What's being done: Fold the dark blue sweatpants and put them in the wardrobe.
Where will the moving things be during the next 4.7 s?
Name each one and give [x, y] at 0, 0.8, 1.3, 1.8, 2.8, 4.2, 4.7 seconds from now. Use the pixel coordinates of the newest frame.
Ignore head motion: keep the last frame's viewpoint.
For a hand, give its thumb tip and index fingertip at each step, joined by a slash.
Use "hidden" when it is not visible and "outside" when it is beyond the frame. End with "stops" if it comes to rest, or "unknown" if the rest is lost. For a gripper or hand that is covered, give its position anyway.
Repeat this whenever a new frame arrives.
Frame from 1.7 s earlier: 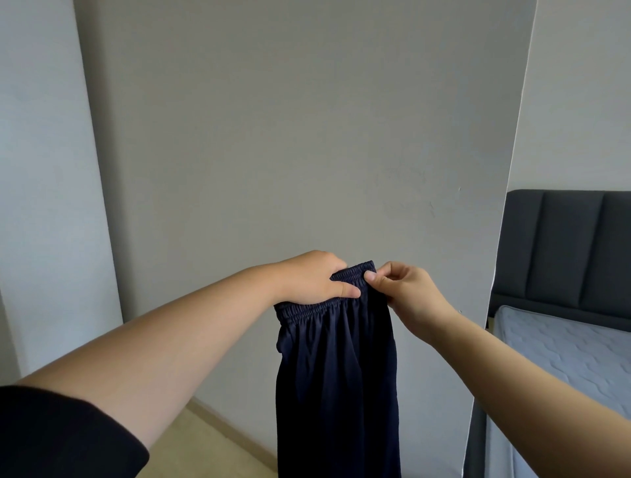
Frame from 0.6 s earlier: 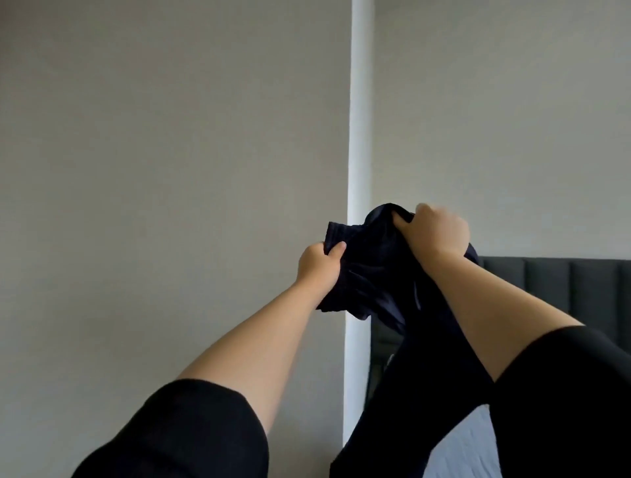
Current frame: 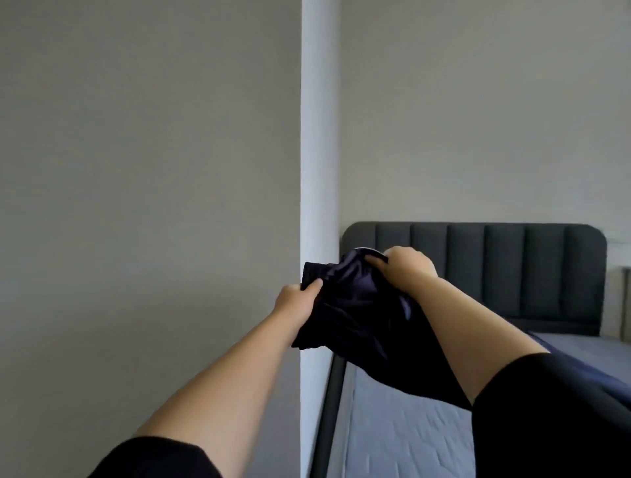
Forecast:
dark blue sweatpants: [404, 345] outside outside outside outside outside outside
left hand: [317, 278]/[319, 295] outside outside outside outside outside outside
right hand: [365, 252]/[386, 268] outside outside outside outside outside outside

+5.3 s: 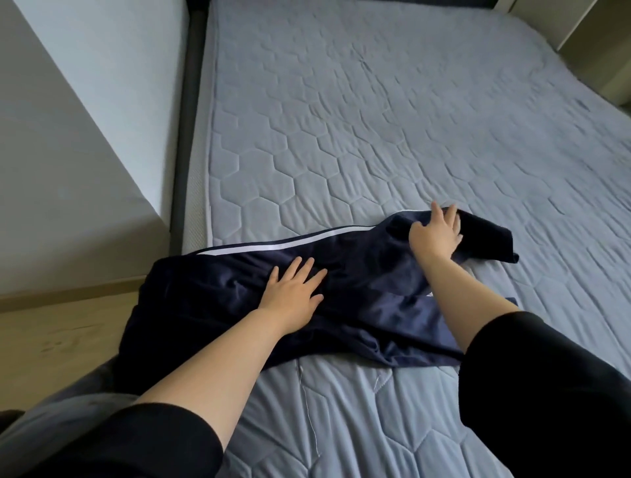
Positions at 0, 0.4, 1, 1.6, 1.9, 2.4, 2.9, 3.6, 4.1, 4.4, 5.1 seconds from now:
dark blue sweatpants: [340, 291] [339, 290] [337, 295] [334, 295] [333, 289] [332, 291] [348, 288] [344, 291] [342, 292] [329, 299] [311, 297]
left hand: [320, 291]/[324, 264] [319, 291]/[323, 265] [312, 290]/[310, 269] [293, 256]/[287, 257] [316, 293]/[316, 256] [314, 297]/[312, 262] [348, 305]/[343, 269] [329, 296]/[325, 266] [313, 296]/[310, 265] [300, 296]/[300, 265] [271, 283]/[271, 250]
right hand: [418, 226]/[433, 204] [450, 261]/[451, 268] [451, 287]/[477, 288] [412, 215]/[413, 230] [371, 241]/[382, 219] [458, 275]/[492, 288] [509, 278]/[538, 284] [472, 278]/[490, 271] [475, 300]/[501, 285] [352, 266]/[362, 242] [326, 233]/[323, 232]

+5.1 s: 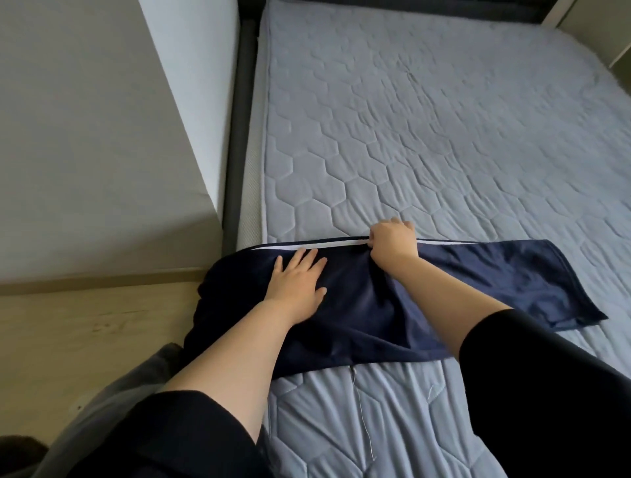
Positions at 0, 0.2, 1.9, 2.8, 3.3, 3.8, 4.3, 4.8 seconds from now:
dark blue sweatpants: [360, 301] [355, 298] [331, 303] [270, 317] [329, 318] [344, 317] [341, 319] [332, 315]
left hand: [323, 284]/[323, 251] [317, 276]/[316, 241] [201, 350]/[218, 348] [131, 289]/[117, 268] [225, 351]/[219, 299] [280, 345]/[282, 345] [290, 358]/[276, 340] [216, 311]/[222, 294]
right hand: [377, 238]/[373, 237] [381, 222]/[382, 222] [255, 285]/[254, 252] [265, 248]/[259, 245] [326, 257]/[309, 286] [333, 253]/[345, 261] [349, 271]/[351, 300] [340, 284]/[349, 284]

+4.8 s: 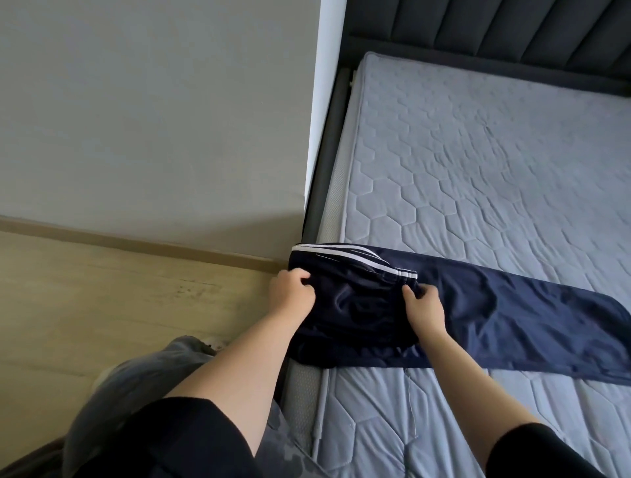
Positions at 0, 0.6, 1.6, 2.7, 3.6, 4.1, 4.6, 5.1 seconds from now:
dark blue sweatpants: [394, 310] [412, 311] [360, 314] [398, 300] [384, 303] [362, 295] [371, 299] [371, 304]
left hand: [302, 284]/[307, 273] [319, 306]/[300, 307] [293, 326]/[289, 306] [277, 303]/[271, 314] [288, 258]/[286, 261] [350, 262]/[356, 248] [339, 291]/[335, 266] [359, 316]/[353, 283]
right hand: [405, 287]/[411, 291] [349, 283]/[357, 260] [299, 251]/[316, 255] [309, 258]/[315, 236] [320, 289]/[339, 268] [359, 275]/[345, 277] [380, 282]/[379, 281] [394, 289]/[403, 271]

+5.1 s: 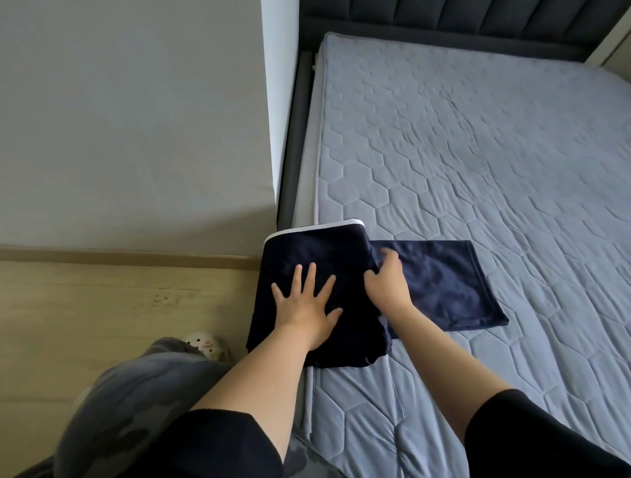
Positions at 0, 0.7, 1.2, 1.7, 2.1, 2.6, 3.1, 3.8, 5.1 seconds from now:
dark blue sweatpants: [350, 291] [337, 296] [319, 277] [368, 269] [387, 285] [404, 253] [352, 247] [347, 263] [350, 253]
left hand: [339, 305]/[330, 271] [288, 270]/[272, 284] [285, 250]/[282, 250] [345, 242]/[352, 227] [345, 294]/[347, 266] [365, 300]/[362, 270] [297, 276]/[298, 277] [317, 303]/[320, 313] [321, 276]/[318, 275]
right hand: [371, 273]/[379, 254] [350, 280]/[358, 254] [331, 280]/[345, 261] [387, 267]/[375, 268] [417, 260]/[426, 269] [419, 212]/[430, 206] [325, 269]/[333, 250] [353, 319]/[363, 346] [377, 304]/[382, 332]

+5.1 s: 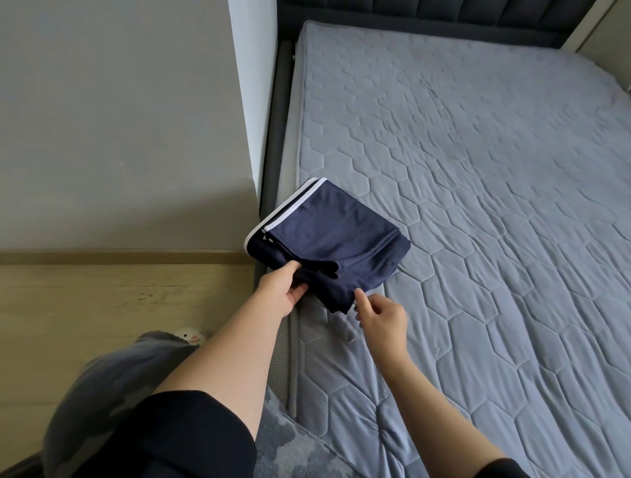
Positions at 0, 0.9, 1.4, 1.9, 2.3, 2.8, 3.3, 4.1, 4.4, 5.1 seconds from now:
dark blue sweatpants: [330, 241] [329, 244] [324, 254] [319, 254] [331, 276] [324, 282] [329, 280] [231, 234] [78, 227] outside
left hand: [302, 265]/[300, 265] [303, 264]/[298, 262] [289, 276]/[283, 274] [285, 281]/[282, 279] [263, 273]/[264, 271] [294, 260]/[264, 262] [285, 256]/[279, 256] [165, 177]/[150, 190] [1, 178]/outside outside
right hand: [357, 290]/[363, 317] [350, 285]/[349, 302] [388, 259]/[382, 277] [379, 234]/[380, 247] [405, 272]/[412, 254] [322, 255]/[348, 229] [342, 240]/[357, 244] [232, 162]/[248, 152] [78, 176]/[87, 153] outside

